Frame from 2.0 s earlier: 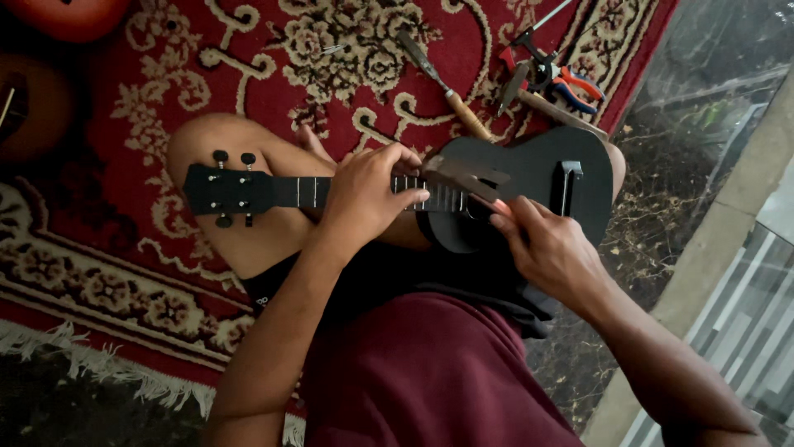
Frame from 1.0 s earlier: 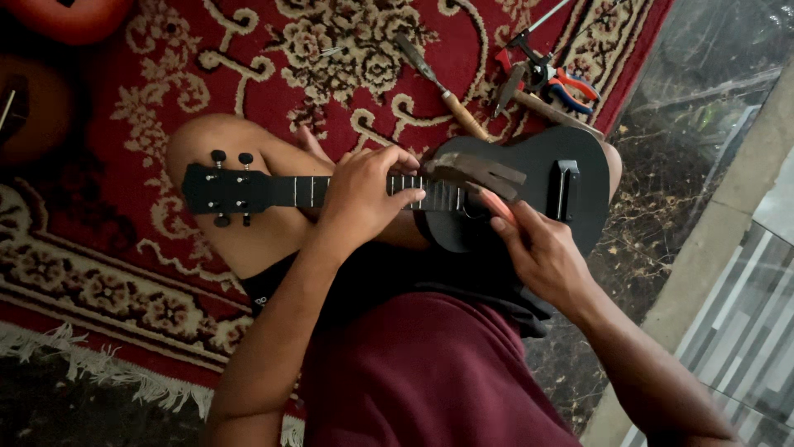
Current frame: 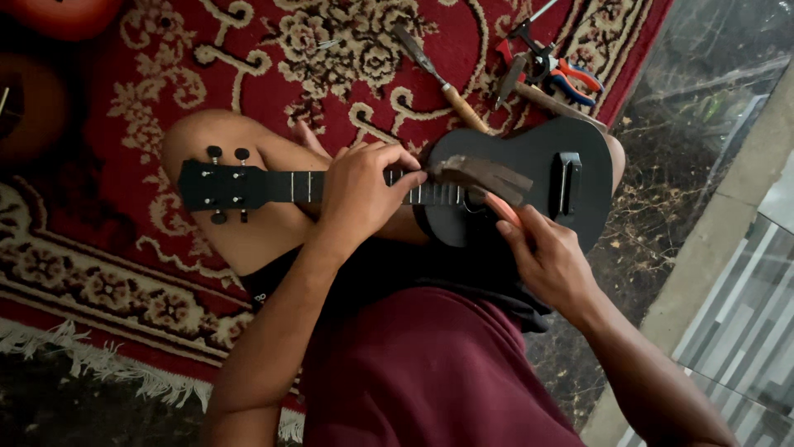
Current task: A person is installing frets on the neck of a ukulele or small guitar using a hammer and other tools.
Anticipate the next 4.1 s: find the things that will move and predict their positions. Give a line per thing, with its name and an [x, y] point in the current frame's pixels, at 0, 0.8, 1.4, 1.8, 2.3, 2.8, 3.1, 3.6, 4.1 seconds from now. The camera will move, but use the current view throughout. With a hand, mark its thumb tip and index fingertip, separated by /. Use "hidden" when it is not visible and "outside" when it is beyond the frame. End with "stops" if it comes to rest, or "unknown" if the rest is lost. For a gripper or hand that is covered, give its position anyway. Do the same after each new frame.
claw hammer with orange and black handle: [502, 207] [505, 226] [491, 216] [491, 216] [546, 177] [680, 164] [646, 184] [616, 179] [619, 167]
left hand: [427, 180]/[418, 170] [424, 177]/[417, 173] [417, 212]/[415, 171] [417, 211]/[417, 170] [419, 215]/[418, 169] [399, 175]/[417, 156] [402, 176]/[417, 155] [433, 174]/[420, 163] [430, 176]/[426, 161]
right hand: [503, 228]/[509, 231] [495, 243]/[511, 247] [487, 230]/[505, 237] [486, 229]/[506, 235] [535, 202]/[547, 220] [669, 170]/[658, 197] [641, 185]/[627, 199] [614, 193]/[608, 194] [608, 192]/[609, 193]

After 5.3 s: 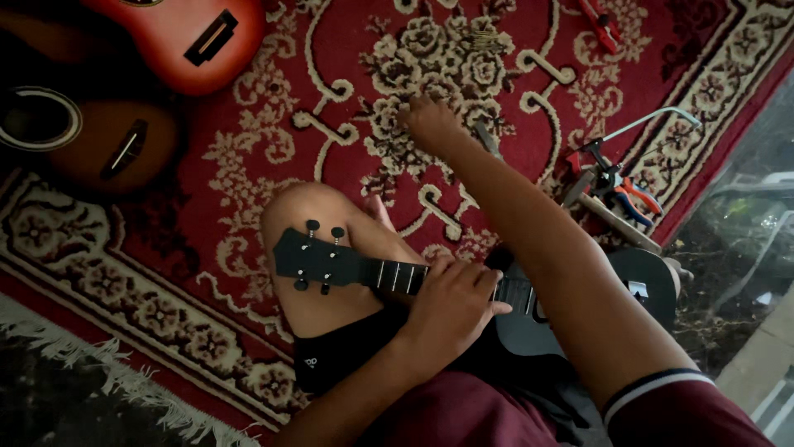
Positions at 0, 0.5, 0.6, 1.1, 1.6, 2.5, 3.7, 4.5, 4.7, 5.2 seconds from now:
black ukulele: [521, 296] [522, 295] [522, 296] [516, 296] [516, 296] [522, 301] [523, 305] [528, 308] [529, 309] [533, 314]
short metal fret wire: hidden hidden [418, 120] [478, 169] [526, 255] [544, 311] [513, 309] stops
left hand: [512, 310]/[496, 270] [510, 308]/[500, 270] [513, 309]/[501, 272] [479, 226]/[472, 209] [526, 256]/[521, 243] [541, 302]/[533, 258] [509, 304]/[502, 280] [511, 315]/[504, 280] stops
right hand: [410, 122]/[404, 119] [423, 125]/[428, 125] [427, 122]/[432, 124] [475, 187]/[471, 158] [524, 281]/[528, 244] [535, 327]/[552, 289] [506, 328]/[516, 293] [511, 326]/[524, 291] [511, 327]/[523, 291] [506, 328]/[519, 296]

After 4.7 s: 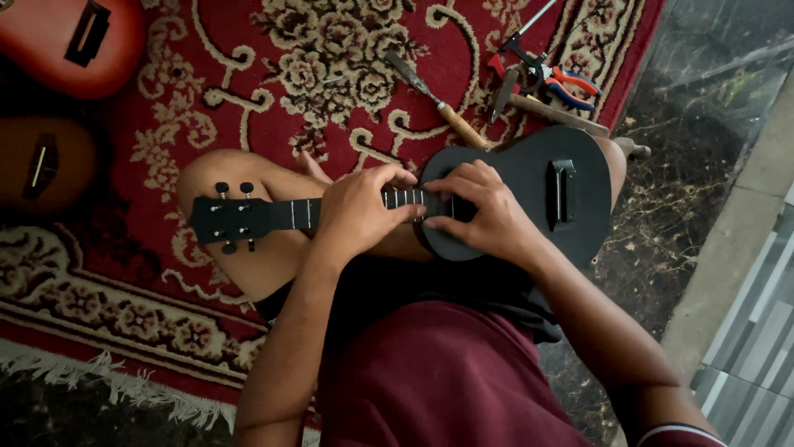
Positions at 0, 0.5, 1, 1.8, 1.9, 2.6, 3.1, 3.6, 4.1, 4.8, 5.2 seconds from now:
short metal fret wire: [422, 204] [421, 204] [420, 204] [421, 201] [422, 195] [438, 180] [430, 197] [422, 202] stops
left hand: [422, 214]/[413, 184] [423, 214]/[413, 184] [424, 212]/[412, 188] [426, 201]/[413, 179] [411, 190]/[404, 170] [436, 193]/[434, 184] [412, 218]/[407, 172] [416, 231]/[413, 183] [426, 218]/[413, 184] stops
right hand: [425, 225]/[426, 185] [420, 226]/[424, 192] [421, 227]/[423, 193] [425, 216]/[429, 196] [427, 211]/[430, 193] [437, 186]/[441, 169] [432, 195]/[437, 177] [424, 200]/[427, 184] stops

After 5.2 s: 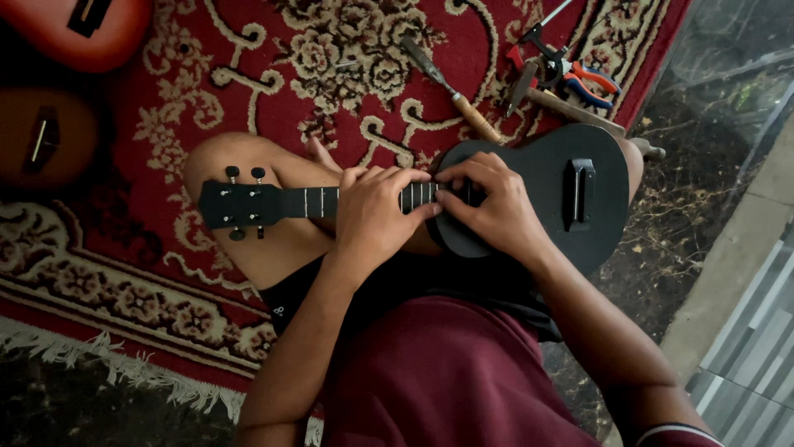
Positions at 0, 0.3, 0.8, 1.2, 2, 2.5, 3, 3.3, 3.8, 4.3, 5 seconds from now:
claw hammer with orange and black handle: [649, 149] [649, 149] [649, 149] [649, 149] [652, 167] [671, 160] [585, 56] [547, 48] [554, 59] stops
small wooden-handled hammer: [566, 109] [566, 109] [566, 109] [566, 109] [566, 109] [566, 109] [566, 109] [566, 109] [557, 95] [618, 32] [481, 213]
right hand: [437, 198]/[440, 177] [437, 198]/[442, 179] [437, 194]/[439, 180] [436, 197]/[440, 179] [646, 161]/[641, 172] [659, 157]/[662, 164] [571, 45]/[589, 76] [550, 62]/[552, 36] [538, 97]/[554, 93] [575, 30]/[606, 23] [471, 218]/[478, 207]

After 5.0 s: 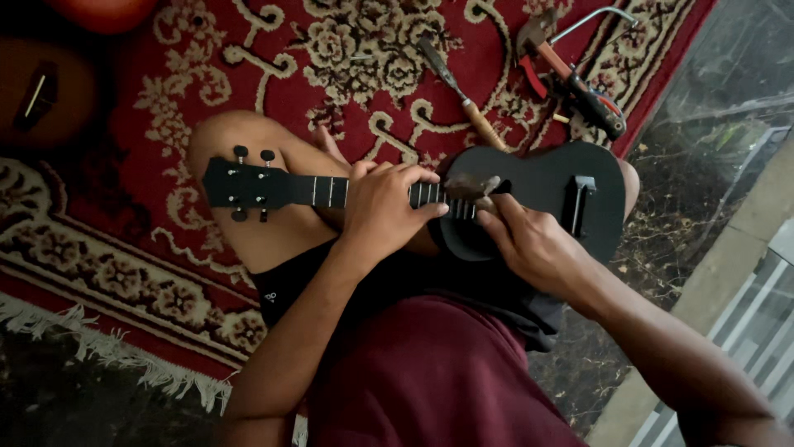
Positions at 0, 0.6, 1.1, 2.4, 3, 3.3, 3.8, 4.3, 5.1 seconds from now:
small wooden-handled hammer: [494, 214] [494, 216] [495, 222] [497, 233] [494, 238] [513, 233] [603, 91] [587, 119] [582, 126]
left hand: [446, 211]/[437, 181] [446, 211]/[436, 180] [444, 214]/[437, 181] [442, 187]/[438, 182] [449, 190]/[435, 186] [451, 191]/[436, 185] [436, 181]/[439, 176] [450, 192]/[440, 179] [447, 193]/[446, 178]
right hand: [476, 220]/[484, 210] [475, 222]/[487, 219] [477, 227]/[486, 221] [480, 239]/[489, 240] [474, 245]/[490, 247] [484, 236]/[501, 241] [576, 89]/[589, 78] [539, 145]/[538, 123] [510, 100]/[521, 91]

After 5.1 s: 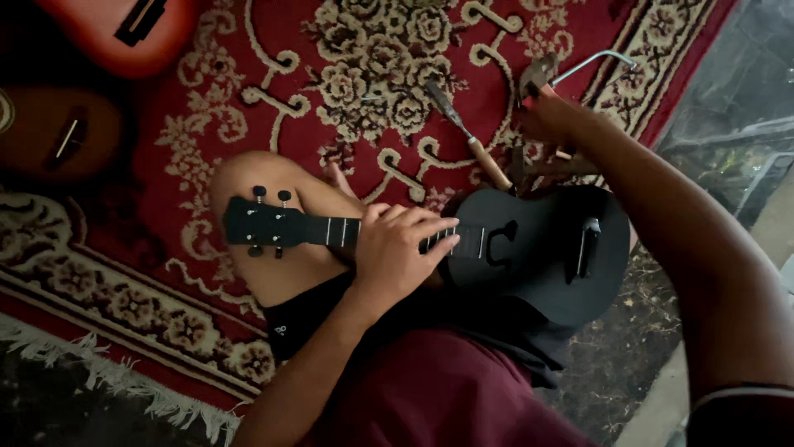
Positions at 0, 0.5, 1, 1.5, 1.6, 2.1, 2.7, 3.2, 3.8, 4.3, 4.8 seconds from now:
short metal fret wire: hidden hidden hidden [440, 168] [450, 196] [468, 235] [478, 250] [472, 246] stops
left hand: [457, 238]/[457, 224] [453, 236]/[450, 219] [450, 234]/[448, 220] [450, 213]/[445, 199] [451, 211]/[450, 200] [462, 221]/[463, 220] [475, 246]/[476, 247] [462, 238]/[454, 213] [470, 243]/[459, 219] [468, 246]/[459, 221] [471, 250]/[460, 223]
right hand: [515, 139]/[526, 131] [392, 99]/[388, 98] [394, 90]/[401, 93] [447, 192]/[447, 174] [451, 217]/[449, 201] [468, 244]/[473, 232] [474, 271]/[486, 230] [463, 268]/[474, 229] [468, 276]/[472, 230] [464, 265]/[469, 234] [464, 266]/[470, 232]

